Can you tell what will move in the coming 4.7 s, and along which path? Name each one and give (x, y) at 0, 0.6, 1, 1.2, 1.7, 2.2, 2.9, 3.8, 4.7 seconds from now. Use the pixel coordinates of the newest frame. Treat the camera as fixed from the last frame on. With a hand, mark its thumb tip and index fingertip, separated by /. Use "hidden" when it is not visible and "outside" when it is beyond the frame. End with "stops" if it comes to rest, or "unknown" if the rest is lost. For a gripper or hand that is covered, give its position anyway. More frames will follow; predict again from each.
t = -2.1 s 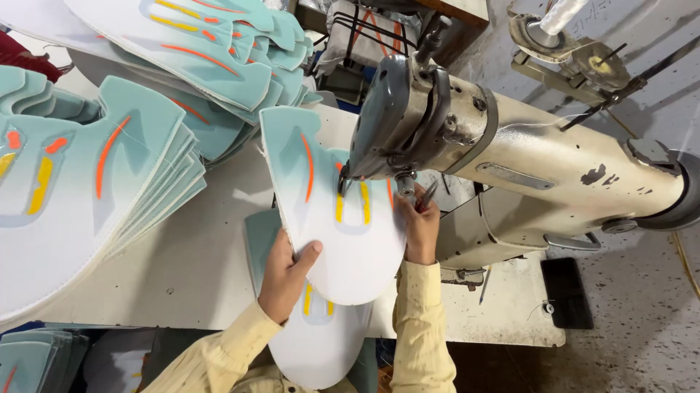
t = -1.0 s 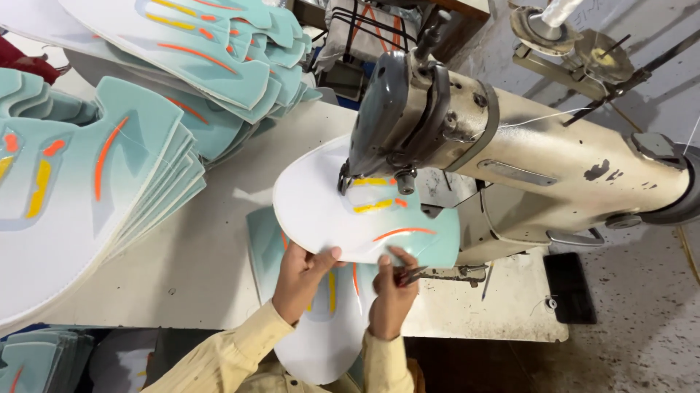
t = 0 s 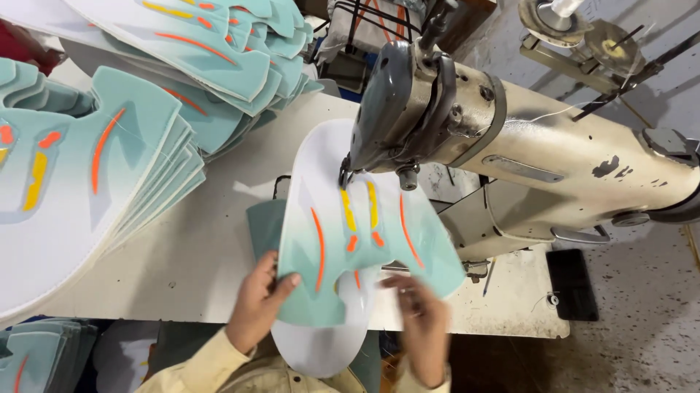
teal and white shoe upper: (360, 212) (343, 217) (333, 193) (326, 179) (326, 179) (326, 179) (326, 179) (335, 149) (232, 21)
teal and white shoe upper: (334, 327) (334, 327) (334, 327) (334, 327) (315, 293) (332, 283) (346, 234) (352, 217) (352, 217)
small thread snips: (413, 300) (432, 245) (400, 287) (386, 305) (402, 290) (420, 286) (428, 236) hidden hidden
left hand: (298, 276)/(299, 257) (263, 221)/(263, 201) (232, 217)/(236, 202) (252, 294)/(244, 265) (277, 279)/(277, 249) (290, 267)/(293, 245) (308, 226)/(306, 207) (300, 134)/(278, 121) (236, 98)/(195, 59)
right hand: (397, 291)/(389, 274) (410, 235)/(408, 231) (430, 261)/(418, 264) (371, 305)/(377, 301) (377, 286)/(371, 274) (392, 279)/(394, 270) (400, 233)/(396, 226) (420, 165)/(424, 152) (409, 179)/(421, 162)

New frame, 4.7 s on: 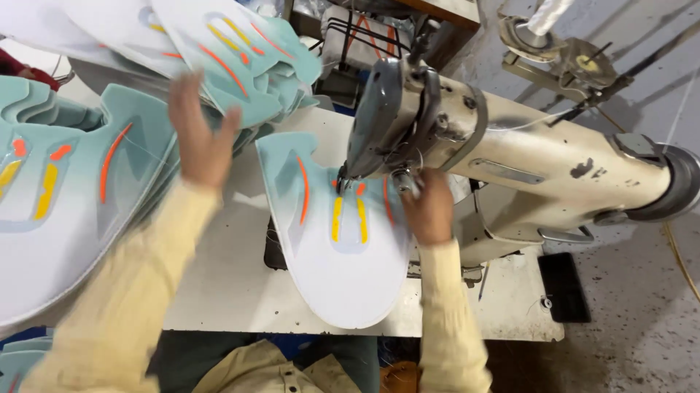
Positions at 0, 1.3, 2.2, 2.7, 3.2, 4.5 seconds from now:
teal and white shoe upper: (349, 223) (351, 194) (361, 193) (361, 199) (360, 196) (359, 202)
small thread snips: hidden (422, 185) (413, 252) (432, 269) (415, 254) (384, 284)
left hand: (236, 113)/(198, 78) (323, 219)/(313, 190) (308, 235)/(312, 220) (313, 229)/(315, 215) (308, 219)/(312, 207) (304, 220)/(309, 207)
right hand: (402, 186)/(413, 169) (395, 187)/(395, 178) (386, 239)/(392, 231) (422, 248)/(419, 238) (397, 243)/(405, 224) (372, 272)/(384, 248)

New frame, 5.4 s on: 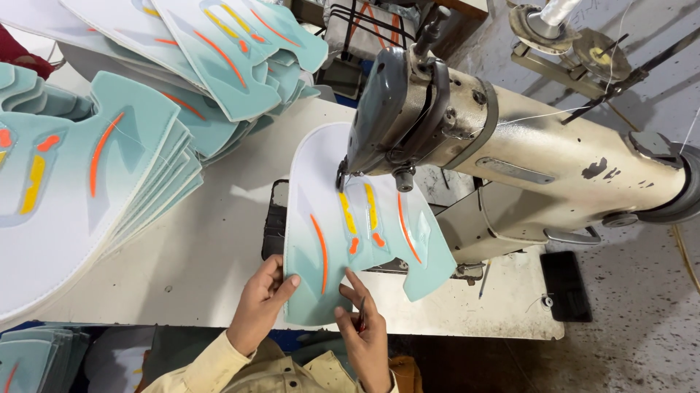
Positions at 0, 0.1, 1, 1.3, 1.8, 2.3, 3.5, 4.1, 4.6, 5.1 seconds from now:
teal and white shoe upper: (360, 212) (360, 212) (351, 215) (351, 217) (348, 218) (348, 217) (346, 215) (353, 192) (354, 172) (324, 208)
stack of teal and white shoe uppers: (25, 183) (25, 183) (25, 183) (25, 183) (25, 183) (25, 183) (25, 183) (25, 183) (25, 183) (49, 195)
small thread snips: (358, 320) (360, 320) (441, 290) (422, 268) (415, 278) (414, 279) (421, 258) (429, 223) hidden hidden
left hand: (297, 276)/(300, 270) (299, 277)/(303, 271) (276, 246)/(269, 228) (276, 246)/(269, 226) (274, 248)/(265, 228) (274, 249)/(264, 228) (278, 228)/(266, 203) (292, 195)/(276, 170) (275, 196)/(258, 164) (36, 228)/outside
right hand: (336, 307)/(349, 274) (339, 307)/(351, 274) (426, 273)/(424, 264) (411, 257)/(415, 254) (402, 267)/(398, 260) (400, 267)/(397, 263) (400, 247)/(402, 242) (409, 213)/(410, 212) (439, 199)/(436, 187) (367, 302)/(355, 299)

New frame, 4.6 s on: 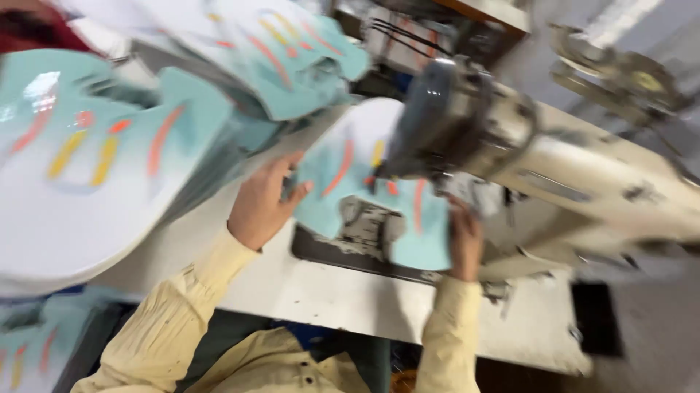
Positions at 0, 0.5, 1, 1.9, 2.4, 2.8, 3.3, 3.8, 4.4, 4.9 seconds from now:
teal and white shoe upper: (381, 175) (352, 202) (352, 202) (352, 202) (352, 202) (352, 202) (348, 193) (364, 156) stops
stack of teal and white shoe uppers: (87, 158) (105, 172) (98, 161) (161, 322) (226, 370) (338, 337) (340, 305) (351, 283) (320, 287) (331, 298)
small thread snips: hidden hidden hidden hidden hidden hidden (405, 338) (426, 328) (404, 336) (415, 336)
left hand: (310, 186)/(298, 157) (92, 199)/outside (66, 191)/outside (62, 382)/(12, 294) (173, 330)/(174, 302) (283, 300)/(264, 263) (299, 212)/(310, 195) (289, 262)/(273, 234) (293, 359)/(280, 313) (301, 301)/(302, 261)
right hand: (455, 211)/(452, 200) (379, 305)/(368, 301) (257, 293)/(254, 260) (253, 303)/(246, 286) (295, 388)/(305, 365) (403, 352)/(423, 326) (382, 333)/(403, 315) (392, 316)/(410, 297) (378, 329)/(381, 319) (389, 340)/(397, 338)

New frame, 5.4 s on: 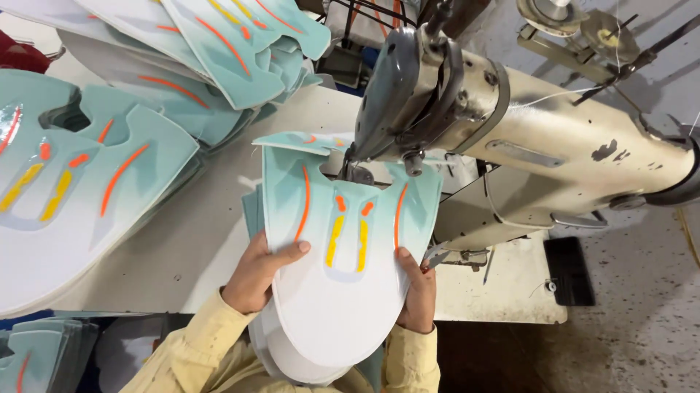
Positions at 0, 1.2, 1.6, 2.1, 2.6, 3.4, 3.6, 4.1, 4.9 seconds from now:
teal and white shoe upper: (334, 144) (334, 144) (336, 102) outside stops
teal and white shoe upper: (348, 243) (358, 199) (358, 199) (358, 199) (352, 183) (360, 155) (365, 154) (366, 156) (349, 148)
small thread snips: (433, 258) (440, 180) (441, 188) (442, 198) (429, 200) (417, 220) (385, 249) (413, 239) (432, 218)
left hand: (304, 247)/(311, 226) (255, 129)/(241, 106) (307, 102)/(310, 88) (294, 198)/(260, 161) (319, 217)/(308, 188) (302, 170)/(313, 161) (331, 218)/(329, 203) (307, 190)/(308, 185) (282, 184)/(281, 167)
right hand: (400, 252)/(397, 238) (439, 186)/(442, 189) (387, 134)/(395, 112) (420, 189)/(448, 169) (394, 196)/(400, 182) (388, 206)/(398, 196) (378, 231)/(390, 218) (393, 231)/(402, 210) (406, 208)/(410, 220)

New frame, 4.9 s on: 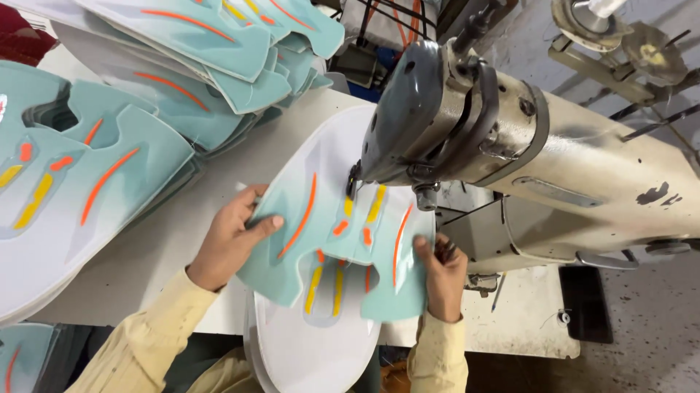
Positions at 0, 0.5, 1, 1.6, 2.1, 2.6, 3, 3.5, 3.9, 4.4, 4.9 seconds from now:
teal and white shoe upper: (359, 210) (362, 166) (362, 166) (362, 166) (362, 166) (357, 145) (319, 4) (265, 6) stops
teal and white shoe upper: hidden hidden (355, 281) (356, 255) (379, 223) (379, 223) (379, 223) (367, 223) (369, 202) (382, 198) (380, 206)
small thread snips: (447, 252) (443, 281) (438, 312) (441, 276) hidden hidden hidden (444, 233) (443, 204) (418, 277) (428, 273)
left hand: (281, 219)/(282, 196) (257, 289)/(238, 266) (297, 292)/(268, 242) (305, 252)/(294, 218) (289, 162)/(263, 114) (318, 103)/(313, 126) (289, 59)/(269, 11) (323, 258)/(311, 222) (328, 222)/(320, 195) (318, 227)/(319, 202) (316, 211)/(323, 202)
right hand: (419, 239)/(423, 251) (412, 299)/(416, 288) (395, 293)/(398, 272) (405, 266)/(411, 245) (503, 211)/(501, 203) (409, 178)/(409, 157) (413, 164)/(413, 147) (405, 226)/(410, 208) (409, 201)/(411, 195) (390, 258)/(412, 237) (401, 259)/(410, 235)

